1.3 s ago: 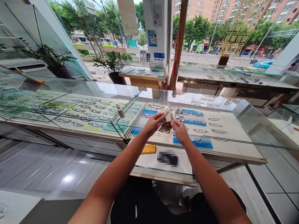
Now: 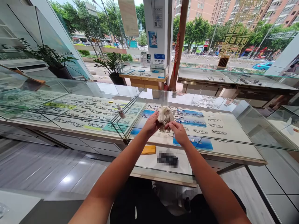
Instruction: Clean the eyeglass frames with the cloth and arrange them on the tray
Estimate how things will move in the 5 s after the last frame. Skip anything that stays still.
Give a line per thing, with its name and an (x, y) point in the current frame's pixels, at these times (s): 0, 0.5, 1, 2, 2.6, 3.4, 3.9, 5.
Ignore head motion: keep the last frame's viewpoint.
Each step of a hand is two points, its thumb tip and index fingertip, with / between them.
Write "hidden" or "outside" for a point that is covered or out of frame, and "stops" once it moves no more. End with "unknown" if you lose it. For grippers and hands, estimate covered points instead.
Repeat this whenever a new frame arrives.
beige cleaning cloth: (165, 117) (167, 120) (167, 123) (167, 123) (167, 123) (171, 131) (174, 131) (169, 130)
thin-framed eyeglasses: (167, 124) (168, 123) (167, 125) (167, 123) (168, 122) (178, 116) (178, 118) (173, 118)
left hand: (161, 112)/(163, 111) (166, 115)/(167, 116) (169, 120)/(167, 122) (166, 118)/(168, 119) (168, 119)/(169, 118) (170, 120)/(173, 127) (176, 126)/(177, 130) (172, 120)/(174, 121)
right hand: (169, 123)/(166, 129) (169, 123)/(166, 128) (166, 125)/(165, 131) (168, 124)/(167, 130) (169, 123)/(168, 129) (181, 116)/(177, 119) (179, 116)/(176, 118) (173, 120)/(169, 121)

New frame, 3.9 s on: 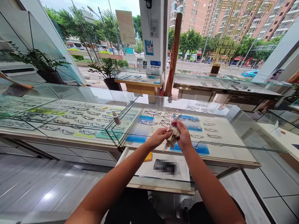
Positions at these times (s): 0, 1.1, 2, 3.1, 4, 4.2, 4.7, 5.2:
beige cleaning cloth: (172, 137) (166, 136) (167, 140) (172, 145) (159, 171) (166, 168) (167, 140) (170, 139)
thin-framed eyeglasses: (175, 124) (170, 124) (171, 125) (188, 124) (202, 132) (198, 128) (171, 126) (170, 126)
left hand: (173, 132)/(174, 136) (170, 126)/(171, 127) (173, 132)/(174, 129) (177, 139)/(171, 145) (172, 172)/(167, 167) (170, 162)/(165, 159) (164, 129)/(165, 130) (170, 133)/(172, 134)
right hand: (176, 122)/(173, 124) (170, 125)/(167, 127) (172, 125)/(168, 125) (190, 121)/(186, 121) (206, 129)/(201, 128) (199, 128)/(195, 127) (174, 125)/(170, 126) (169, 126)/(166, 127)

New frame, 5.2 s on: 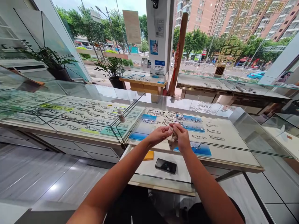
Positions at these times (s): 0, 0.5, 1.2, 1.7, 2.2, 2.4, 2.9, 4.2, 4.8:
beige cleaning cloth: (172, 138) (169, 142) (170, 139) (169, 133) (164, 133) (165, 133) (167, 135) (168, 158) (172, 154)
thin-framed eyeglasses: (174, 125) (173, 125) (174, 124) (180, 123) (177, 121) (175, 123) (178, 133) (189, 136) (193, 133)
left hand: (173, 133)/(175, 133) (172, 127)/(175, 131) (173, 127)/(175, 131) (166, 121)/(167, 124) (171, 127)/(170, 125) (169, 127)/(168, 118) (178, 140)/(175, 127) (180, 140)/(173, 123) (182, 136)/(167, 122)
right hand: (173, 126)/(170, 126) (173, 125)/(170, 125) (174, 124)/(172, 125) (188, 120)/(183, 120) (184, 123)/(179, 126) (185, 126)/(183, 132) (184, 134)/(185, 143) (200, 142)/(211, 128) (206, 142)/(220, 128)

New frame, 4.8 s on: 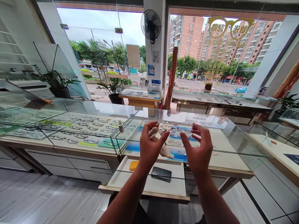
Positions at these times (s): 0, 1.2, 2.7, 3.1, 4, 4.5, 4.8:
beige cleaning cloth: (162, 145) (160, 141) (159, 125) (155, 125) (158, 127) (159, 130) (160, 133)
thin-framed eyeglasses: (175, 129) (172, 125) (170, 114) (168, 119) (166, 124) (166, 124) (167, 127)
left hand: (168, 132)/(158, 124) (166, 127)/(156, 121) (166, 117)/(157, 112) (163, 123)/(155, 119) (164, 124)/(159, 120) (163, 125)/(158, 119) (165, 127)/(161, 121)
right hand: (182, 133)/(192, 125) (178, 130)/(189, 122) (178, 117)/(184, 111) (179, 120)/(178, 118) (178, 122)/(177, 122) (175, 125)/(175, 125) (175, 127)/(174, 127)

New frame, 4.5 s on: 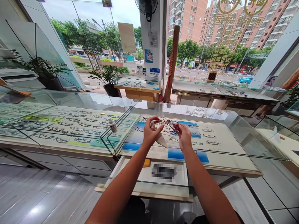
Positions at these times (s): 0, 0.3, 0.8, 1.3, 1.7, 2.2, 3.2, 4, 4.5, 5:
beige cleaning cloth: (159, 135) (160, 138) (160, 140) (158, 143) (153, 140) (115, 133) (123, 129) stops
thin-framed eyeglasses: (168, 124) (169, 127) (169, 130) (167, 134) (167, 135) (167, 135) (158, 139) (154, 131) (153, 126) (152, 126)
left hand: (164, 125)/(157, 118) (166, 128)/(161, 120) (167, 130)/(164, 122) (166, 133)/(163, 123) (154, 124)/(153, 123) (142, 120)/(135, 120) (160, 140)/(158, 141) (153, 129)/(152, 131) (146, 125)/(147, 126) (147, 126)/(148, 126)
right hand: (179, 125)/(179, 124) (178, 127)/(176, 127) (172, 129)/(173, 130) (170, 133)/(172, 132) (170, 135)/(173, 134) (170, 135)/(172, 134) (163, 139)/(164, 137) (168, 135)/(166, 137) (180, 133)/(178, 136) (180, 133)/(177, 135)

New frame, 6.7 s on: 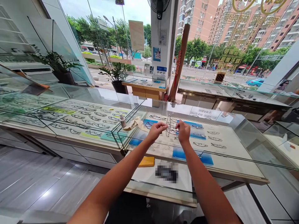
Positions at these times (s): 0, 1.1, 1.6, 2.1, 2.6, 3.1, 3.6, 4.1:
right hand: (179, 120)/(175, 130) (170, 129)/(170, 130) (177, 126)/(177, 126) (175, 125)/(176, 126) (174, 127)/(174, 129) (179, 126)/(180, 131) (174, 126)/(174, 126) (168, 129)/(167, 128)

